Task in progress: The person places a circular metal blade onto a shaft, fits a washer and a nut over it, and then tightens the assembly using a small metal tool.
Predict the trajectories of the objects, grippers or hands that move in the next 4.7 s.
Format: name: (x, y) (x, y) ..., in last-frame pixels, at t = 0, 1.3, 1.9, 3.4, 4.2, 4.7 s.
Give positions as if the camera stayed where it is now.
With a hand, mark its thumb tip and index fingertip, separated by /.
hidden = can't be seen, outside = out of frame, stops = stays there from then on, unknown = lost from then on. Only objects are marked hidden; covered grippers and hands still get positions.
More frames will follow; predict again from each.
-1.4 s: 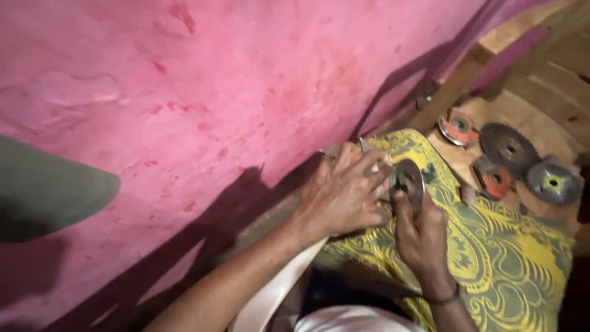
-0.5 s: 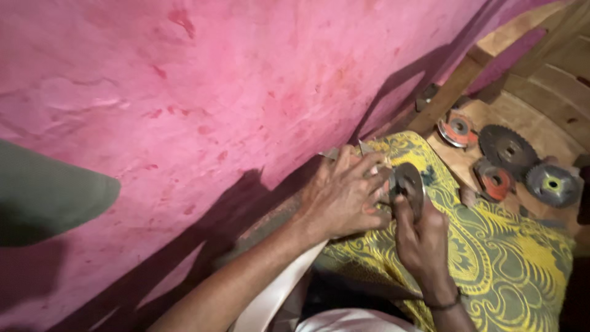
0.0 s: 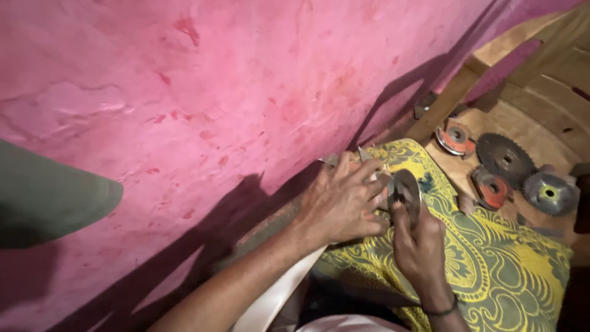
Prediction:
grey abrasive disc: (407, 196) (407, 189) (407, 188) (404, 184) (406, 190) (403, 185)
right hand: (399, 199)/(398, 184) (396, 198)/(395, 196) (396, 200)/(393, 200) (396, 199)/(395, 202) (395, 194)/(395, 187) (396, 196)/(397, 190)

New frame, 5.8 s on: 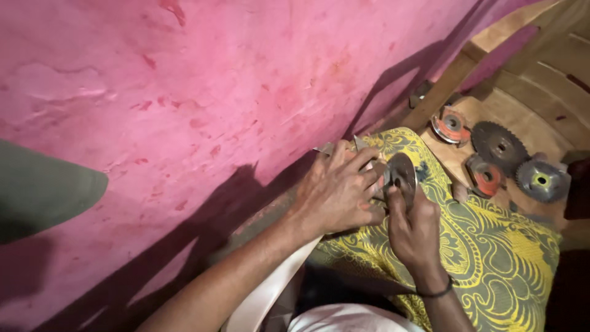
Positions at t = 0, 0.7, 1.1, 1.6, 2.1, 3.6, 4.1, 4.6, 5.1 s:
right hand: (394, 194)/(394, 196) (395, 188)/(394, 182) (396, 189)/(394, 174) (397, 189)/(395, 182) (396, 191)/(395, 185) (396, 190)/(392, 180) (396, 187)/(395, 180) (394, 189)/(391, 193) (396, 187)/(396, 173)

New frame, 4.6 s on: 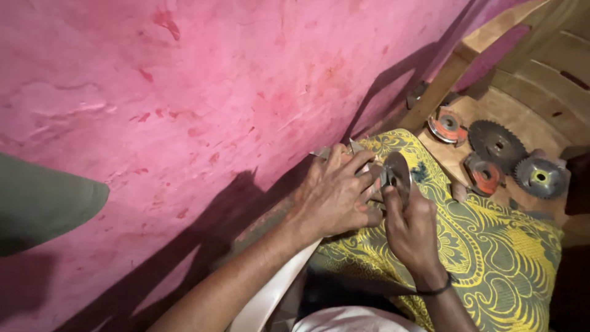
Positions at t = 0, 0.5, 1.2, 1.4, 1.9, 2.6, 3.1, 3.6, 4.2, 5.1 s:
grey abrasive disc: (396, 179) (399, 187) (398, 178) (401, 187) (395, 177) (398, 185) (395, 175) (401, 204) (389, 214) (388, 211)
metal cutter head with pointed blades: (351, 179) (354, 182) (352, 178) (355, 181) (351, 179) (353, 180) (352, 179) (358, 187) (375, 201) (379, 200)
left hand: (375, 222)/(377, 179) (370, 222)/(376, 170) (377, 220)/(381, 172) (373, 221)/(379, 172) (375, 219)/(378, 173) (370, 218)/(375, 170) (370, 218)/(374, 179) (383, 218)/(382, 164) (384, 233)/(360, 172) (385, 247)/(385, 180)
right hand: (390, 191)/(388, 195) (391, 189)/(391, 175) (389, 190)/(389, 193) (392, 188)/(390, 177) (389, 190)/(390, 184) (390, 189)/(386, 177) (389, 186)/(389, 175) (405, 205)/(393, 213) (393, 215)/(384, 219) (397, 211)/(383, 213)

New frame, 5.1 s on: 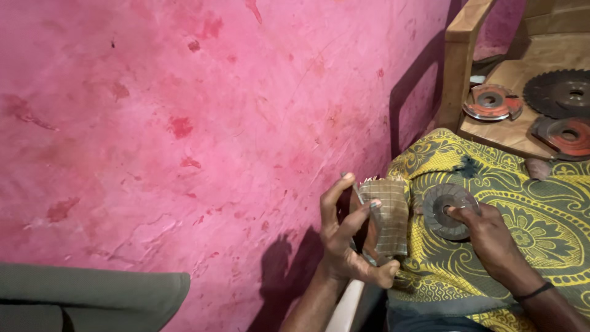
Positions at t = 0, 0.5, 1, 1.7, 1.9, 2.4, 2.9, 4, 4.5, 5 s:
grey abrasive disc: (451, 211) (456, 198) (436, 193) (422, 192) (416, 192) stops
metal cutter head with pointed blades: (377, 219) (373, 210) (369, 203) stops
left hand: (400, 261)/(374, 200) (408, 233)/(388, 183) (405, 234)/(392, 187) (409, 230)/(392, 187) (405, 230)/(391, 185) (400, 229)/(389, 183) (408, 232)/(390, 184) (405, 232)/(389, 187) (401, 232)/(390, 188) (399, 230)/(388, 183)
right hand: (459, 209)/(447, 215) (455, 210)/(445, 203) (431, 200)/(428, 188) (415, 197)/(415, 186) (412, 200)/(410, 193) (414, 201)/(408, 186) (409, 200)/(408, 193) (413, 202)/(415, 199) (410, 200)/(405, 184) (410, 199)/(406, 175)

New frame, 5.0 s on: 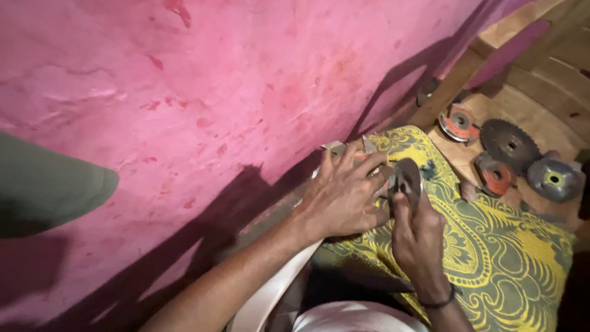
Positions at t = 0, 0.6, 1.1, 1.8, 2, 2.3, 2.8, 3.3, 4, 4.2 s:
right hand: (402, 190)/(405, 166) (400, 191)/(403, 170) (399, 191)/(397, 189) (401, 190)/(400, 171) (402, 194)/(401, 180) (400, 192)/(403, 172) (400, 191)/(397, 179) (402, 188)/(403, 166) (400, 193)/(397, 183) (403, 189)/(400, 175)

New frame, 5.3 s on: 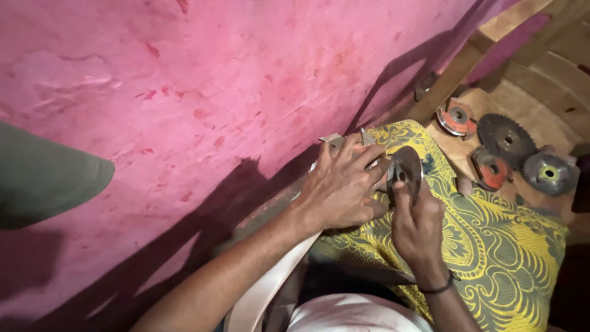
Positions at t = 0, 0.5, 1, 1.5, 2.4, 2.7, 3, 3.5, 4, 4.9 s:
grey abrasive disc: (407, 173) (411, 185) (406, 178) (410, 178) (410, 177) (411, 183) (411, 179) (409, 184) (404, 171) (406, 172)
right hand: (400, 187)/(398, 179) (402, 185)/(401, 167) (401, 190)/(401, 177) (401, 190)/(397, 184) (401, 189)/(397, 187) (402, 188)/(400, 180) (403, 188)/(405, 168) (402, 186)/(407, 161) (400, 187)/(398, 180) (401, 188)/(398, 183)

